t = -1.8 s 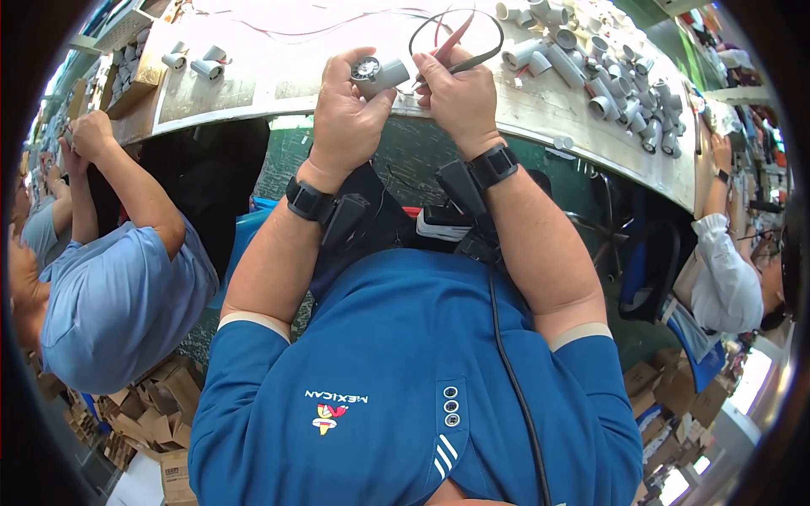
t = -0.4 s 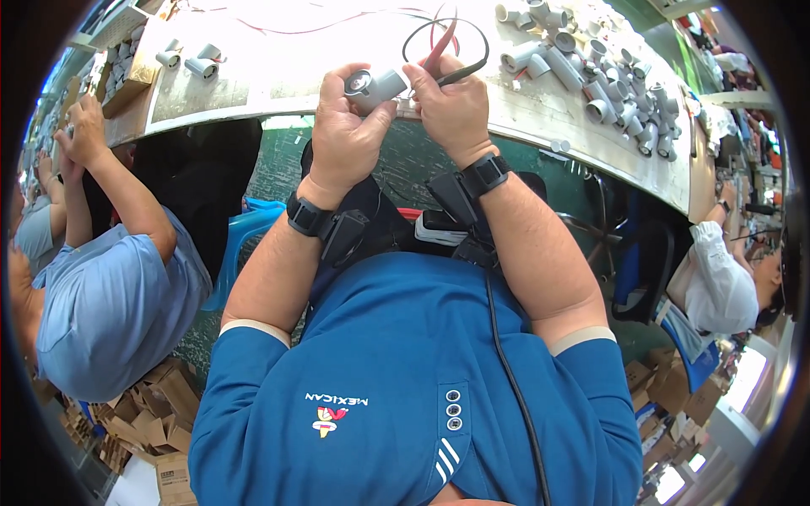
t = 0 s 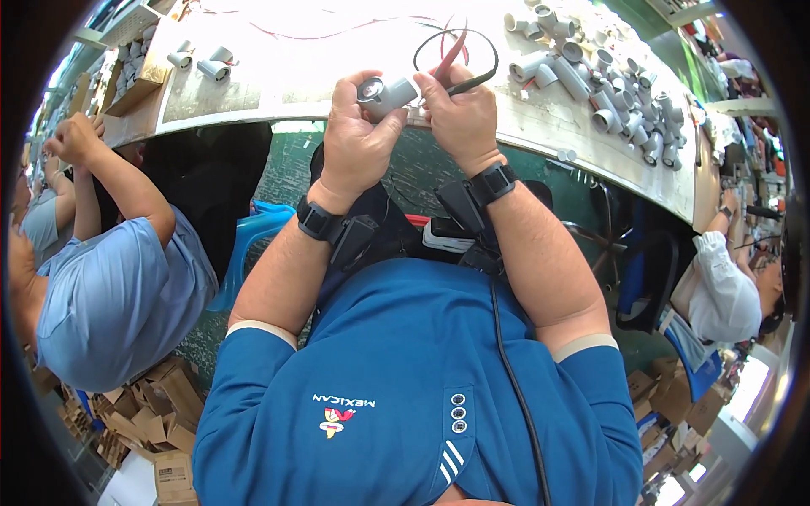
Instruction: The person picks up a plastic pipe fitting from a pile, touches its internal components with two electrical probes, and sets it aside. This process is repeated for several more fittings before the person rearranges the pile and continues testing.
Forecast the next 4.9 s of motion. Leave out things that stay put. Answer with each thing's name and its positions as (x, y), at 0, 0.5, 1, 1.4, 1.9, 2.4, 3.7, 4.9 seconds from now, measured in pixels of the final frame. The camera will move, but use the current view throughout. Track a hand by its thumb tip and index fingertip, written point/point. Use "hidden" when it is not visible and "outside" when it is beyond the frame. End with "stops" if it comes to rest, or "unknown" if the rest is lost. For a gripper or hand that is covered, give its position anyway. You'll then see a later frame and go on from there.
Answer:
red and black test probes: (449, 76) (481, 79) (527, 131) (542, 136) (533, 104) (435, 75) (429, 82) (405, 80)
gray plastic pipe fitting: (387, 95) (321, 61) (252, 43) stops
gray plastic pipe fitting: (529, 65) (529, 65) (529, 65) (538, 71) (392, 123) (389, 162) (386, 160) (379, 161)
left hand: (401, 113)/(381, 76) (331, 72)/(312, 45) (492, 43)/(483, 25) (534, 84)/(512, 66) (381, 97)/(374, 82) (380, 145)/(396, 152) (379, 126)/(393, 132) (381, 125)/(392, 136)
right hand: (418, 78)/(425, 80) (456, 68)/(452, 76) (499, 119)/(499, 121) (516, 126)/(513, 128) (507, 90)/(500, 94) (404, 80)/(408, 84) (398, 88)/(401, 86) (378, 92)/(383, 90)

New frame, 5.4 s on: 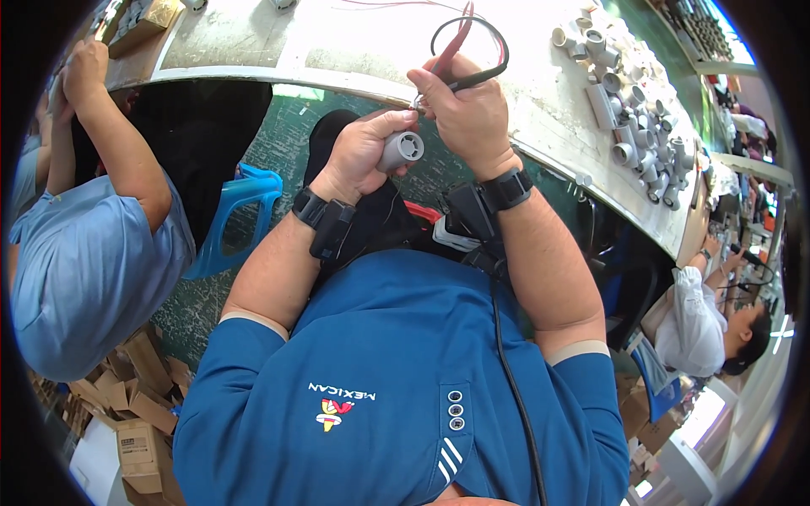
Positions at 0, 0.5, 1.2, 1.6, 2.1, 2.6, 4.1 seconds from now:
red and black test probes: (447, 73) (447, 78) (445, 79) (412, 75) (440, 77) (541, 89) (589, 117)
gray plastic pipe fitting: (401, 151) (399, 149) (396, 148) (370, 144) (396, 146) (229, 34) (248, 8)
right hand: (411, 76)/(420, 74) (412, 74)/(426, 76) (412, 80)/(413, 85) (393, 80)/(408, 81) (407, 77)/(418, 80) (524, 78)/(528, 83) (566, 100)/(559, 103)

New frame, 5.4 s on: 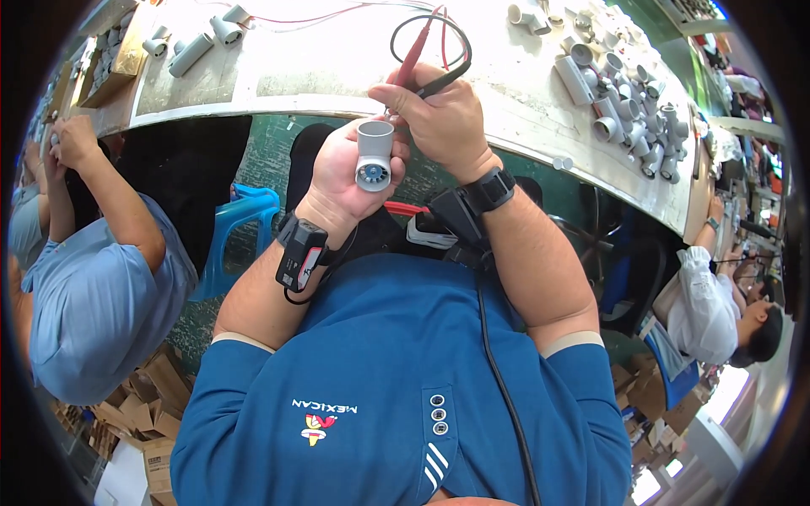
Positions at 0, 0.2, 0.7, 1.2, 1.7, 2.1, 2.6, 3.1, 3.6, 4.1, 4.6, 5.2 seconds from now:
red and black test probes: (413, 80) (415, 81) (406, 79) (417, 69) (413, 66) (420, 72) (411, 82) (412, 84) (407, 79) (423, 88) (436, 74) (480, 80)
gray plastic pipe fitting: (373, 154) (374, 154) (372, 155) (370, 156) (374, 153) (376, 154) (376, 153) (375, 158) (371, 154) (390, 158) (388, 151) (204, 28)
left hand: (377, 116)/(397, 120) (378, 116)/(395, 119) (375, 116)/(393, 120) (374, 115)/(388, 122) (376, 116)/(389, 122) (375, 115)/(394, 121) (375, 114)/(393, 123) (377, 115)/(394, 123) (373, 111)/(389, 119) (390, 113)/(403, 124) (382, 106)/(396, 117) outside
right hand: (376, 93)/(387, 90) (377, 92)/(388, 91) (371, 94)/(384, 89) (378, 82)/(387, 83) (381, 76)/(395, 77) (386, 81)/(392, 81) (378, 92)/(387, 87) (376, 95)/(387, 91) (375, 91)/(383, 90) (392, 99)/(403, 101) (405, 78)/(410, 81) (455, 86)/(464, 85)

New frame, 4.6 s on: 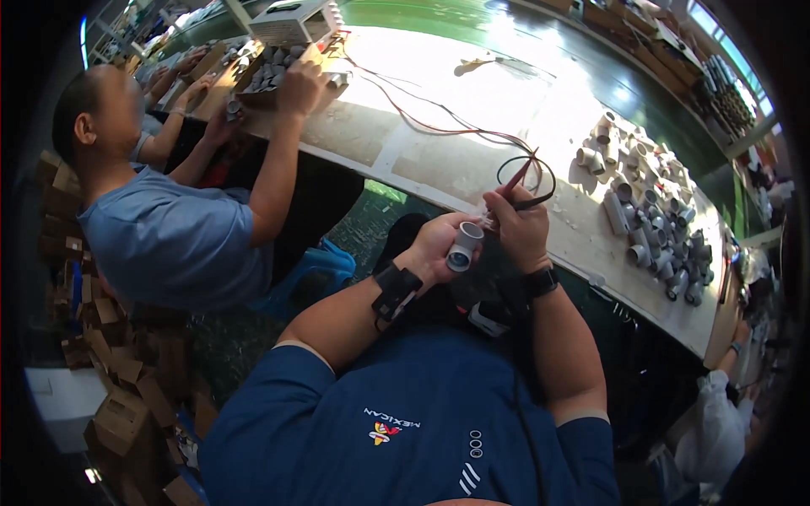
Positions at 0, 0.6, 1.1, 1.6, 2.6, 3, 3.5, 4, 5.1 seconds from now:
red and black test probes: (510, 196) (540, 205) (537, 207) (539, 209) (505, 198) (504, 198) (481, 195) (482, 193) (550, 211)
gray plastic pipe fitting: (464, 247) (349, 102) stops
gray plastic pipe fitting: hidden (597, 126) (602, 128) (564, 101) (464, 250) (464, 245) (444, 241) hidden (386, 131)
left hand: (468, 213)/(476, 223) (507, 101)/(509, 82) (603, 131)/(608, 115) (564, 87)/(565, 85) (468, 223)/(484, 232) (469, 217)/(485, 227) (456, 215)/(467, 222) unknown
right hand: (489, 194)/(491, 198) (521, 208)/(528, 208) (520, 211)/(528, 212) (522, 210)/(528, 212) (483, 199)/(486, 201) (481, 202)/(483, 201) (463, 203)/(475, 204) (462, 201)/(471, 201) (532, 207)/(532, 210)

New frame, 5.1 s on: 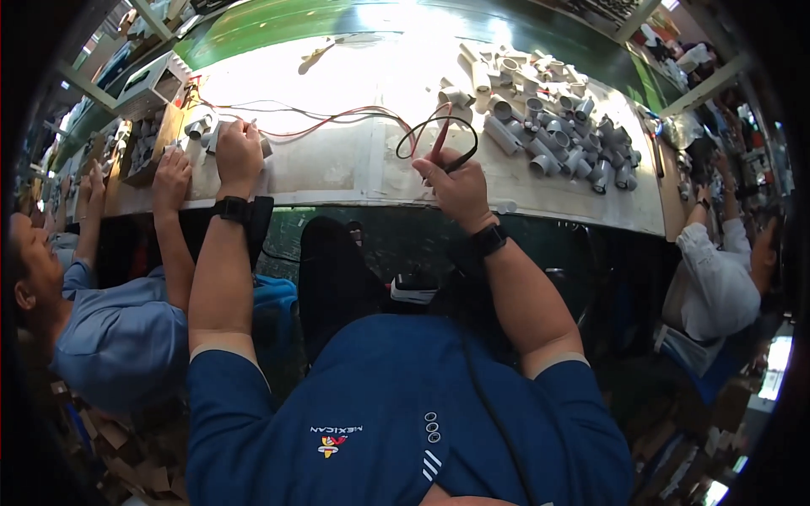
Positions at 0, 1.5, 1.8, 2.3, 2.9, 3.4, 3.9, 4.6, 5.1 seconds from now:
red and black test probes: (440, 159) (415, 158) (377, 151) (364, 157) (363, 164) (362, 164) (368, 166) (405, 147) (445, 158)
gray plastic pipe fitting: (456, 97) (343, 203) (352, 218) (358, 224) (360, 226) (358, 224) (359, 227) (337, 210) (232, 136)
left hand: (257, 119)/(248, 124) (354, 213)/(355, 187) (362, 230)/(365, 207) (367, 234)/(373, 216) (369, 234)/(377, 216) (368, 233)/(375, 215) (372, 236)/(378, 220) (348, 217)/(354, 197) (255, 140)/(263, 106)
right hand: (420, 163)/(423, 165) (391, 160)/(393, 168) (353, 157)/(359, 162) (340, 169)/(349, 170) (339, 175)/(350, 174) (338, 174)/(348, 173) (346, 175)/(354, 176) (378, 151)/(380, 157) (424, 160)/(424, 166)

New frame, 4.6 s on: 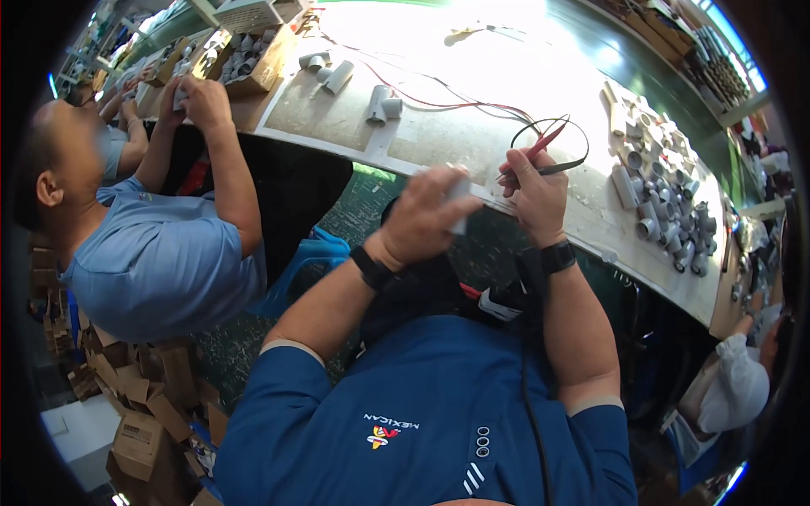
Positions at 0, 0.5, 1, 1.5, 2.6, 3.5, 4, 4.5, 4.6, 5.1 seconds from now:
red and black test probes: (534, 161) (564, 184) (589, 235) (597, 229) (521, 176) (518, 176) (516, 174) (520, 179) (518, 176) (574, 185)
gray plastic pipe fitting: (456, 202) (346, 83) (351, 82) (351, 82) (351, 82) hidden hidden hidden hidden hidden
gray plastic pipe fitting: (625, 187) (625, 187) (620, 190) (574, 131) (469, 200) (469, 196) (466, 194) (470, 194) (469, 190) (349, 113)
left hand: (454, 210)/(471, 193) (364, 96)/(383, 63) (610, 186)/(627, 187) (561, 145)/(574, 123) (481, 199)/(446, 180) (482, 198)/(449, 179) (480, 196)/(447, 177) (483, 197)/(451, 177) (483, 194)/(451, 172) (358, 99)/(337, 86)
right hand: (508, 154)/(504, 161) (547, 179)/(543, 185) (571, 230)/(570, 236) (578, 219)/(572, 222) (498, 169)/(500, 172) (496, 168)/(501, 174) (495, 168)/(500, 175) (500, 170)/(503, 175) (498, 168)/(502, 173) (558, 171)/(552, 176)

